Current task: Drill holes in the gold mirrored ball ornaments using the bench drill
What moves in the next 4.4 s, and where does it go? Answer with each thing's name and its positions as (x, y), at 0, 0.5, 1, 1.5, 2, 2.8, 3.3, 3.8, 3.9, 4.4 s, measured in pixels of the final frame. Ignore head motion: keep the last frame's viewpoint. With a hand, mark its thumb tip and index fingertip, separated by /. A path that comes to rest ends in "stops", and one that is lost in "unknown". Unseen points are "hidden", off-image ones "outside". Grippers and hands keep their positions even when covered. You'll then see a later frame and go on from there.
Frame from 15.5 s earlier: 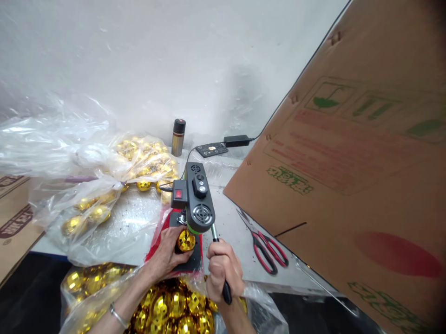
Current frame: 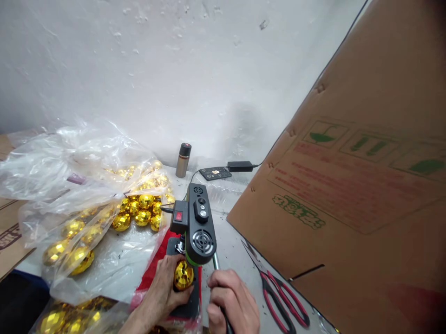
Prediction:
gold mirrored ball ornament: (121, 223) (121, 223) (121, 223) (121, 223) (121, 223) (121, 223) (127, 224) (165, 277) (170, 275) (181, 273)
bench drill lever with black grip: (223, 305) (219, 295) (218, 297) (218, 299) (220, 323) (228, 312) (227, 312) (229, 318) stops
left hand: (187, 283)/(183, 266) (186, 286)/(184, 267) (185, 284)/(184, 268) (186, 283)/(184, 268) (187, 280)/(184, 263) (136, 288)/(148, 271) (132, 222)/(129, 215) (173, 273)/(165, 259) (176, 275)/(171, 257) (182, 278)/(181, 259)
right hand: (215, 308)/(207, 307) (216, 284)/(204, 314) (218, 291)/(203, 316) (219, 293)/(201, 312) (220, 295)/(205, 314) (221, 279)/(208, 298) (217, 279)/(206, 299) (217, 283)/(208, 307) (220, 286)/(209, 309) (217, 285)/(208, 306)

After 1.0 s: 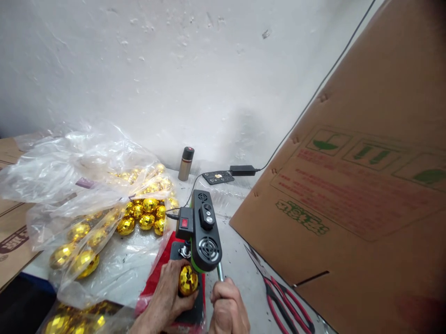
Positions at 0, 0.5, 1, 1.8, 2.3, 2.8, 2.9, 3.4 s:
gold mirrored ball ornament: (125, 226) (125, 226) (125, 226) (125, 226) (132, 228) (170, 282) (175, 280) (185, 278)
bench drill lever with black grip: (225, 304) (225, 306) (227, 331) (236, 320) (235, 320) (237, 326) stops
left hand: (189, 289)/(187, 273) (190, 289)/(187, 273) (191, 285)/(187, 268) (141, 293)/(152, 275) (136, 226)/(133, 218) (177, 279)/(169, 264) (180, 280)/(174, 262) (186, 283)/(185, 264)
right hand: (225, 298)/(210, 323) (225, 300)/(208, 319) (227, 302)/(212, 321) (228, 286)/(216, 305) (224, 286)/(214, 306) (225, 290)/(216, 315) (227, 294)/(217, 317) (224, 293)/(216, 313)

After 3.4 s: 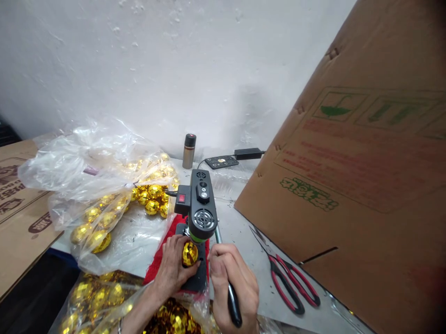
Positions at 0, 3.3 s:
left hand: (192, 259)/(190, 243) (153, 218)/(156, 220)
right hand: (218, 258)/(209, 274) (222, 248)/(210, 273)

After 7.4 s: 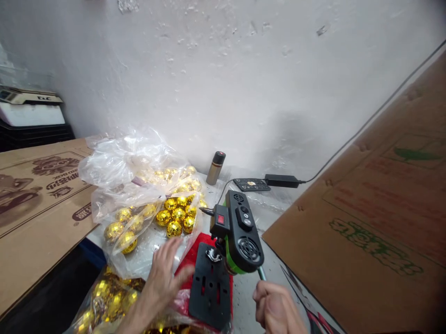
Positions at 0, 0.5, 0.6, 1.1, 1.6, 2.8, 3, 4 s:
gold mirrored ball ornament: (174, 229) (182, 238) (187, 251) (207, 278) (211, 288) (213, 284) stops
bench drill lever with black grip: hidden (288, 326) (297, 329) outside outside (291, 331) (278, 333) (266, 330)
left hand: (187, 264)/(180, 239) (185, 232)/(179, 227) (188, 244)/(183, 236) (208, 289)/(202, 263) (212, 304)/(209, 271) (216, 297)/(213, 271) (217, 298)/(213, 275) (216, 297)/(214, 271)

